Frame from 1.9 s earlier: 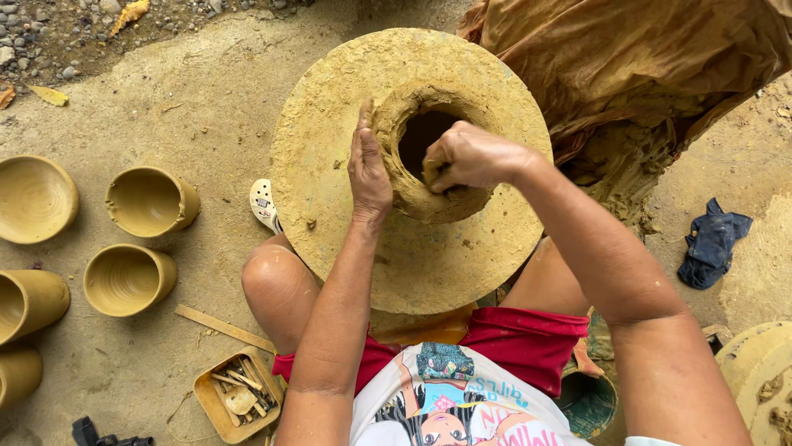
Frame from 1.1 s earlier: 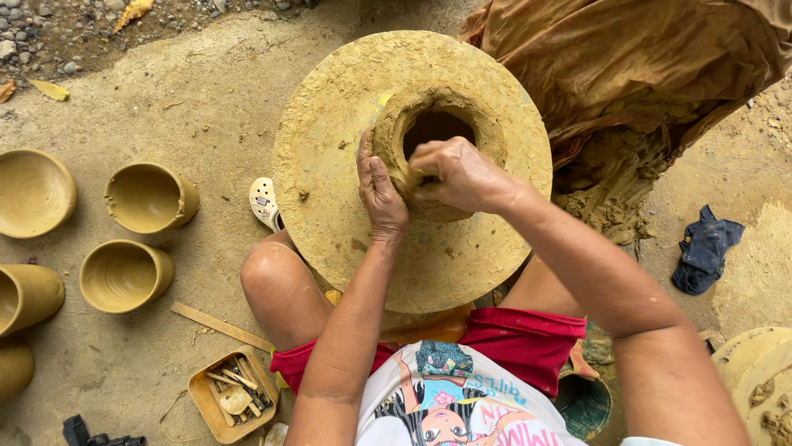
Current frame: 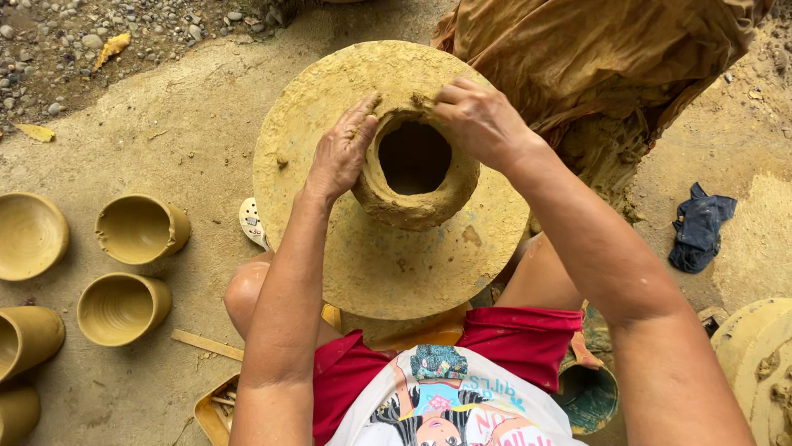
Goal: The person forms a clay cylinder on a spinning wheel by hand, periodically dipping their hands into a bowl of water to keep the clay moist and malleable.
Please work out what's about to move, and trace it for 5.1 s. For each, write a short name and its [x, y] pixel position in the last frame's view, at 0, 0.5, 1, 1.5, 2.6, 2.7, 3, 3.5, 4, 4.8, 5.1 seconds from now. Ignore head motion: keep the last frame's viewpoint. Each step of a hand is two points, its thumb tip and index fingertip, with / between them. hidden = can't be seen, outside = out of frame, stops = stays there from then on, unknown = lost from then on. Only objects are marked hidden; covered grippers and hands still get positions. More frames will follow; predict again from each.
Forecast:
clay cylinder pot: [416, 164] [413, 169] [423, 159] [400, 164] [394, 175] [396, 170] [394, 166] [392, 170] [395, 170] [390, 170] [398, 166]
round pottery wheel: [392, 180] [392, 180] [392, 180] [391, 182] [403, 178] [403, 178] [403, 178] [397, 179] [399, 177] [399, 175] [409, 171]
left hand: [376, 122]/[375, 98] [382, 175]/[358, 140] [357, 142]/[337, 93] [389, 109]/[366, 64] [399, 127]/[417, 82] [400, 143]/[415, 68] [394, 106]/[430, 62] [389, 119]/[415, 70] [400, 144]/[410, 68] [396, 111]/[429, 74] [407, 92]/[454, 64]
right hand: [441, 116]/[443, 116] [723, 149]/[757, 147] [609, 187]/[632, 166] [521, 156]/[506, 128] [464, 138]/[443, 121] [468, 141]/[449, 120] [474, 145]/[457, 122] [467, 126]/[428, 117] [470, 123]/[426, 112] [467, 120]/[437, 105] [465, 116]/[425, 106]

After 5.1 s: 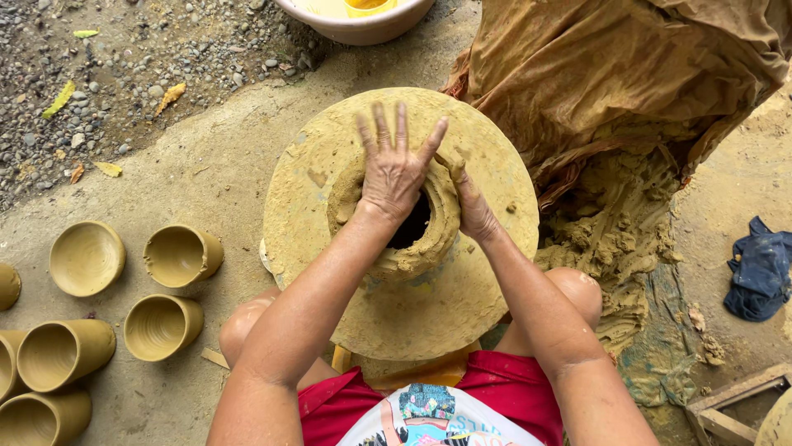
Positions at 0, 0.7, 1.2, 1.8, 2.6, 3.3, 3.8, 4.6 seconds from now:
round pottery wheel: [401, 224] [397, 228] [395, 231] [394, 243] [397, 243] [395, 232] stops
left hand: [403, 141]/[440, 120] [416, 153]/[435, 114] [398, 151]/[424, 111] [405, 176]/[420, 118] [399, 172]/[412, 120] [406, 176]/[416, 107] [428, 150]/[444, 107] [425, 155]/[446, 121]
right hand: [462, 164]/[428, 150] [457, 195]/[443, 169] [460, 182]/[429, 165] [481, 177]/[449, 155] [467, 197]/[443, 185] [465, 170]/[431, 160] [471, 196]/[453, 176] [471, 196]/[452, 177]

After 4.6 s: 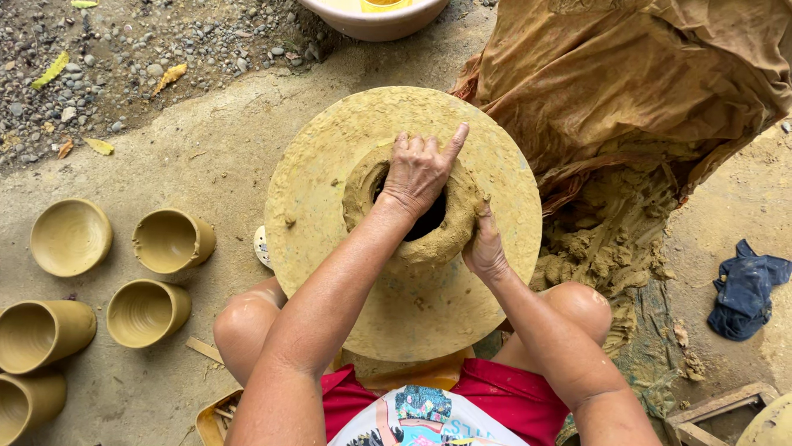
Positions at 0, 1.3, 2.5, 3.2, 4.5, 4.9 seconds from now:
clay cylinder pot: [412, 204] [413, 209] [408, 214] [403, 216] stops
left hand: [439, 154]/[464, 122] [437, 190]/[450, 118] [428, 166]/[461, 121] [431, 185]/[440, 109] [419, 159]/[447, 118] [421, 172]/[461, 136]
right hand: [483, 198]/[463, 178] [492, 171]/[463, 151] [478, 182]/[448, 172] [485, 180]/[458, 155] [475, 183]/[445, 167] [476, 190]/[448, 173]

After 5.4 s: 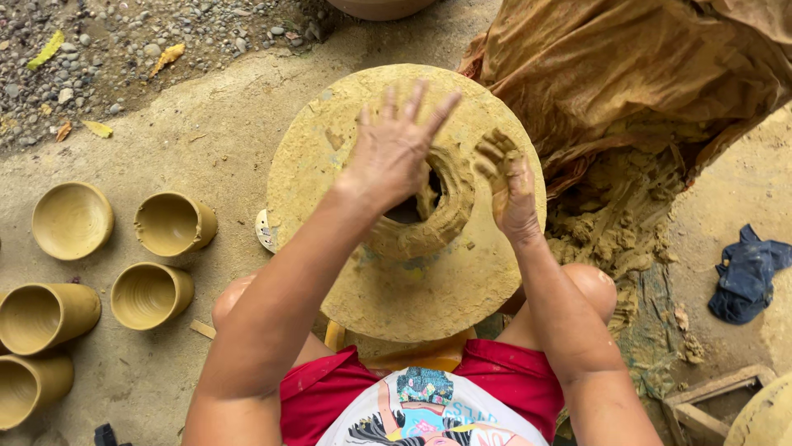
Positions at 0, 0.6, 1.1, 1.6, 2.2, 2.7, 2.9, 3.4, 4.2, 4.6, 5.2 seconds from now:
clay cylinder pot: [412, 202] [434, 182] [406, 169] [397, 178] [401, 163] [407, 165] [406, 161] [409, 161] [406, 151] [412, 152] [394, 157]
round pottery wheel: [406, 203] [406, 203] [408, 204] [395, 188] [401, 177] [402, 178] [402, 174] [398, 174] [395, 172] [395, 188] [394, 186]
left hand: [402, 149]/[459, 83] [458, 220]/[434, 154] [425, 229]/[424, 172] [287, 203]/[258, 198] [320, 254]/[293, 262] [280, 233]/[264, 223] [321, 265]/[299, 264] [307, 254]/[289, 253] [350, 299]/[334, 288] [375, 240]/[316, 195] [343, 226]/[306, 202]
right hand: [512, 156]/[496, 130] outside [635, 267]/[690, 246] [465, 149]/[465, 138] [468, 152]/[471, 146] [475, 154]/[479, 145] [476, 152]/[480, 143] [476, 148]/[480, 138] [479, 146]/[483, 138] [481, 139]/[484, 127] [446, 219]/[445, 218]

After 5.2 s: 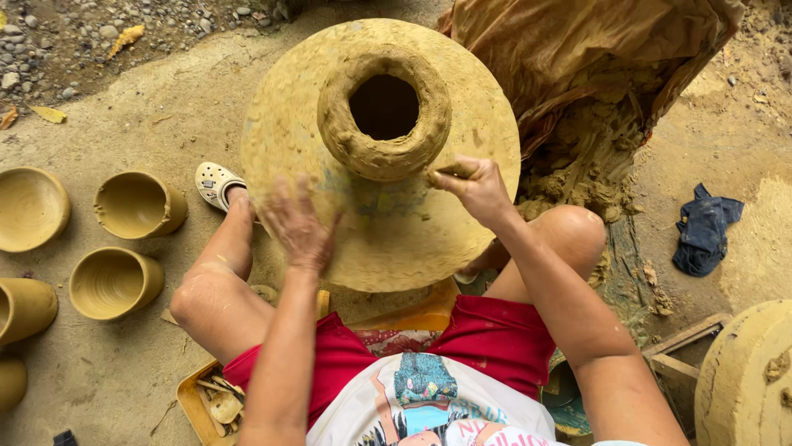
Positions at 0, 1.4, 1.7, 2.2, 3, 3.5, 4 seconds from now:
round pottery wheel: [381, 155] [376, 131] [376, 131] [379, 138] stops
left hand: [332, 194]/[297, 167] [300, 116]/[305, 112] [307, 130]/[305, 126] [285, 159]/[225, 156] [259, 179]/[219, 184] [306, 205]/[253, 196] [325, 115]/[321, 89]
right hand: [435, 171]/[434, 172] [453, 77]/[459, 69] [451, 68]/[453, 61] [575, 86]/[543, 68] [495, 89]/[468, 83] [478, 98]/[455, 87] [476, 109]/[446, 97]

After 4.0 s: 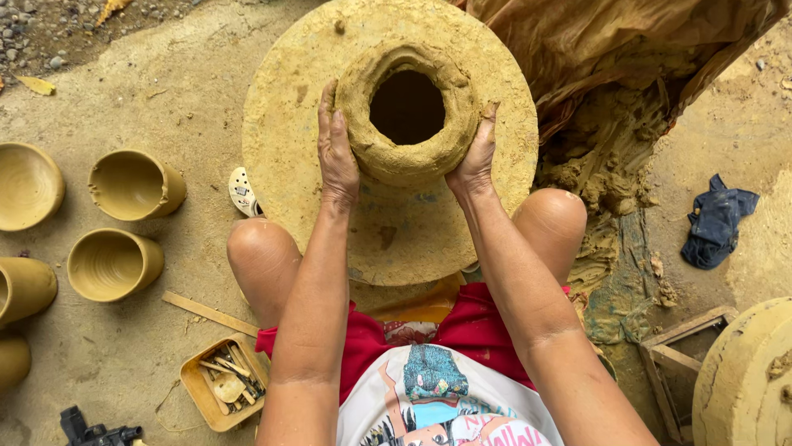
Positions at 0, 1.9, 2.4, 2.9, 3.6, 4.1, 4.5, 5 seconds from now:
clay cylinder pot: [406, 113] [407, 151] [407, 151] [407, 151] [407, 151] [404, 126] [404, 117] [394, 116]
round pottery wheel: [390, 140] [390, 140] [390, 140] [390, 140] [386, 177] [392, 155] [385, 146] [386, 144]
right hand: [499, 105]/[464, 90] [561, 342]/[563, 342] [526, 330]/[527, 333] [528, 330]/[531, 335] [645, 264]/[643, 231] [370, 80]/[374, 24] [422, 95]/[444, 27] [417, 91]/[436, 18]

